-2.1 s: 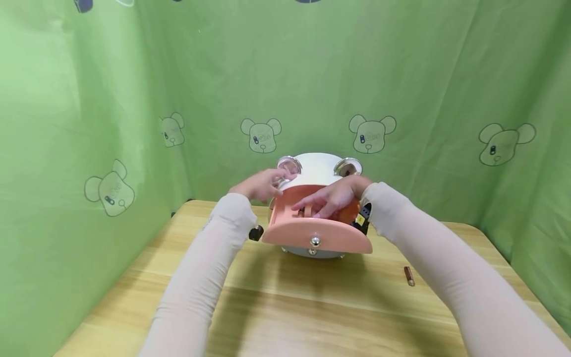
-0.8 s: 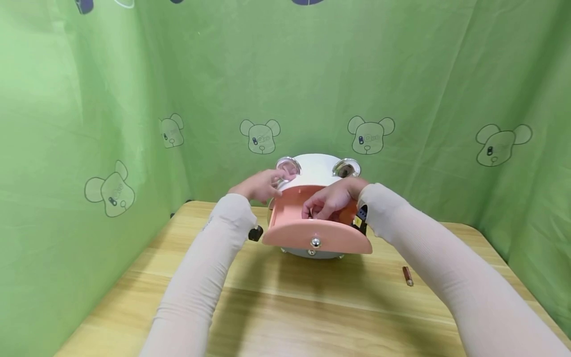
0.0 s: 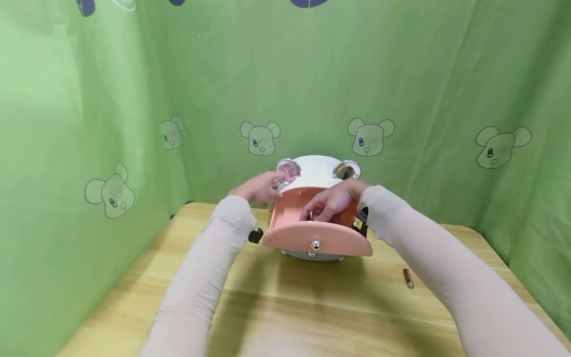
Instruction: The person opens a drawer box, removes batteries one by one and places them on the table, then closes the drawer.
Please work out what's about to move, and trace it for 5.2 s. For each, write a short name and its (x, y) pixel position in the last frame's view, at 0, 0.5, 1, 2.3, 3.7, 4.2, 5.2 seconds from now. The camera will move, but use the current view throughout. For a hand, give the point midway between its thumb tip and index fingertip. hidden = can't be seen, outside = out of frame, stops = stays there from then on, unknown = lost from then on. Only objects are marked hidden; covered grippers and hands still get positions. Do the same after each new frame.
black and gold battery: (310, 216) (312, 215) (308, 216) (320, 212) (347, 209) (353, 205) (372, 208)
right hand: (323, 227) (327, 226) (327, 223) (337, 210) (355, 202) (363, 196) (376, 199)

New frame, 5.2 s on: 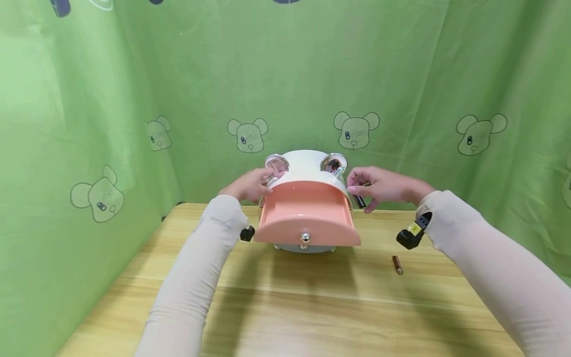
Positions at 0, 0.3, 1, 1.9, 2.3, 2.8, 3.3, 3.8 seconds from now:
black and gold battery: (359, 199) (363, 202) (364, 207) (371, 213) (374, 212) (376, 221) (381, 226) (385, 229)
right hand: (362, 191) (366, 194) (370, 200) (377, 209) (383, 216) (385, 224) (388, 228) (393, 231)

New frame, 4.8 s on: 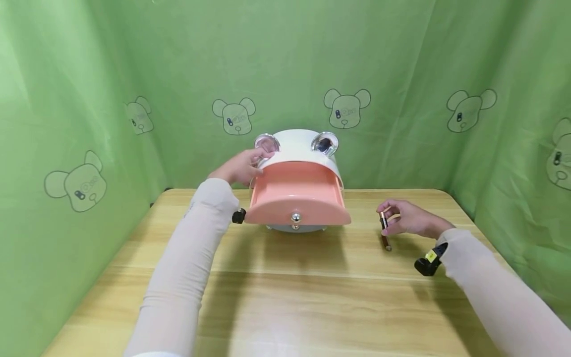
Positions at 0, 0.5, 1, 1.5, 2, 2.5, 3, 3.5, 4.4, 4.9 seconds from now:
black and gold battery: (383, 220) (383, 226) (385, 228) (384, 229) (383, 231) (382, 234) stops
right hand: (393, 223) (392, 228) (393, 229) (391, 230) (392, 232) (390, 233) (388, 236) (388, 234) (390, 224) (372, 238)

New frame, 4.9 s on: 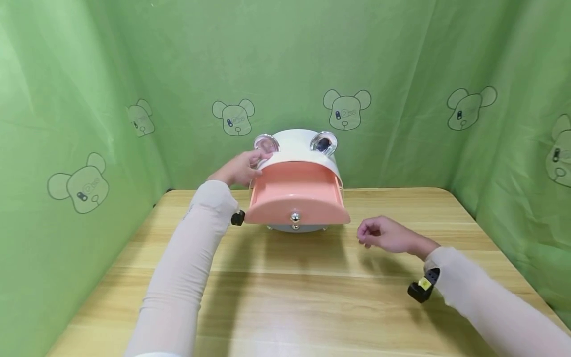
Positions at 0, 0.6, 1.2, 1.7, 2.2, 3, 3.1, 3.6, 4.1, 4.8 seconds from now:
pink drawer with silver knob: (296, 198) (296, 198) (296, 199) (296, 196) (296, 191) (296, 181) (296, 181) stops
left hand: (282, 165) (282, 165) (286, 167) (285, 166) (285, 165) (284, 166) (285, 166) (286, 168) (286, 169) (296, 162)
right hand: (372, 239) (320, 257) (304, 222) (304, 215) (306, 202) (305, 188) (305, 187) (305, 182) (308, 189) (305, 204)

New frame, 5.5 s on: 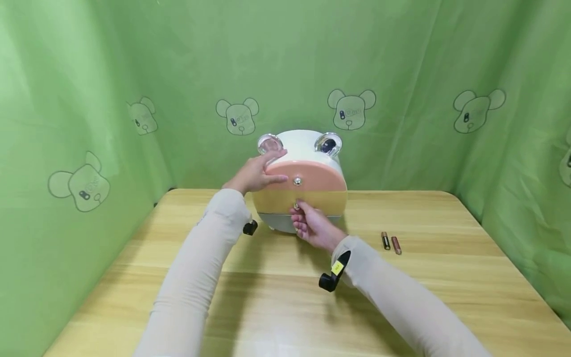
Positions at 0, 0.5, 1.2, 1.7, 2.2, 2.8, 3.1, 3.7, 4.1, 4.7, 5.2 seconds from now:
yellow drawer with silver knob: (298, 202) (300, 204) (300, 208) (300, 211) (300, 214) (300, 218) stops
right hand: (307, 205) (309, 210) (308, 218) (309, 222) (307, 227) (309, 234) (309, 238) stops

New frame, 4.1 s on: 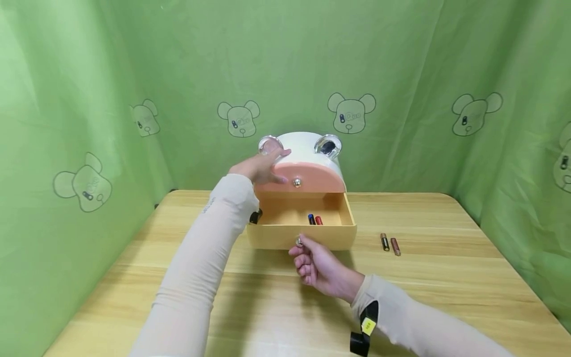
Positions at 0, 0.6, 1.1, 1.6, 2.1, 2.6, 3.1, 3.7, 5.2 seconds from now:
right hand: (310, 242) (308, 242) (310, 244) (302, 251) (303, 242) (308, 221) (313, 214) (322, 215) (317, 214)

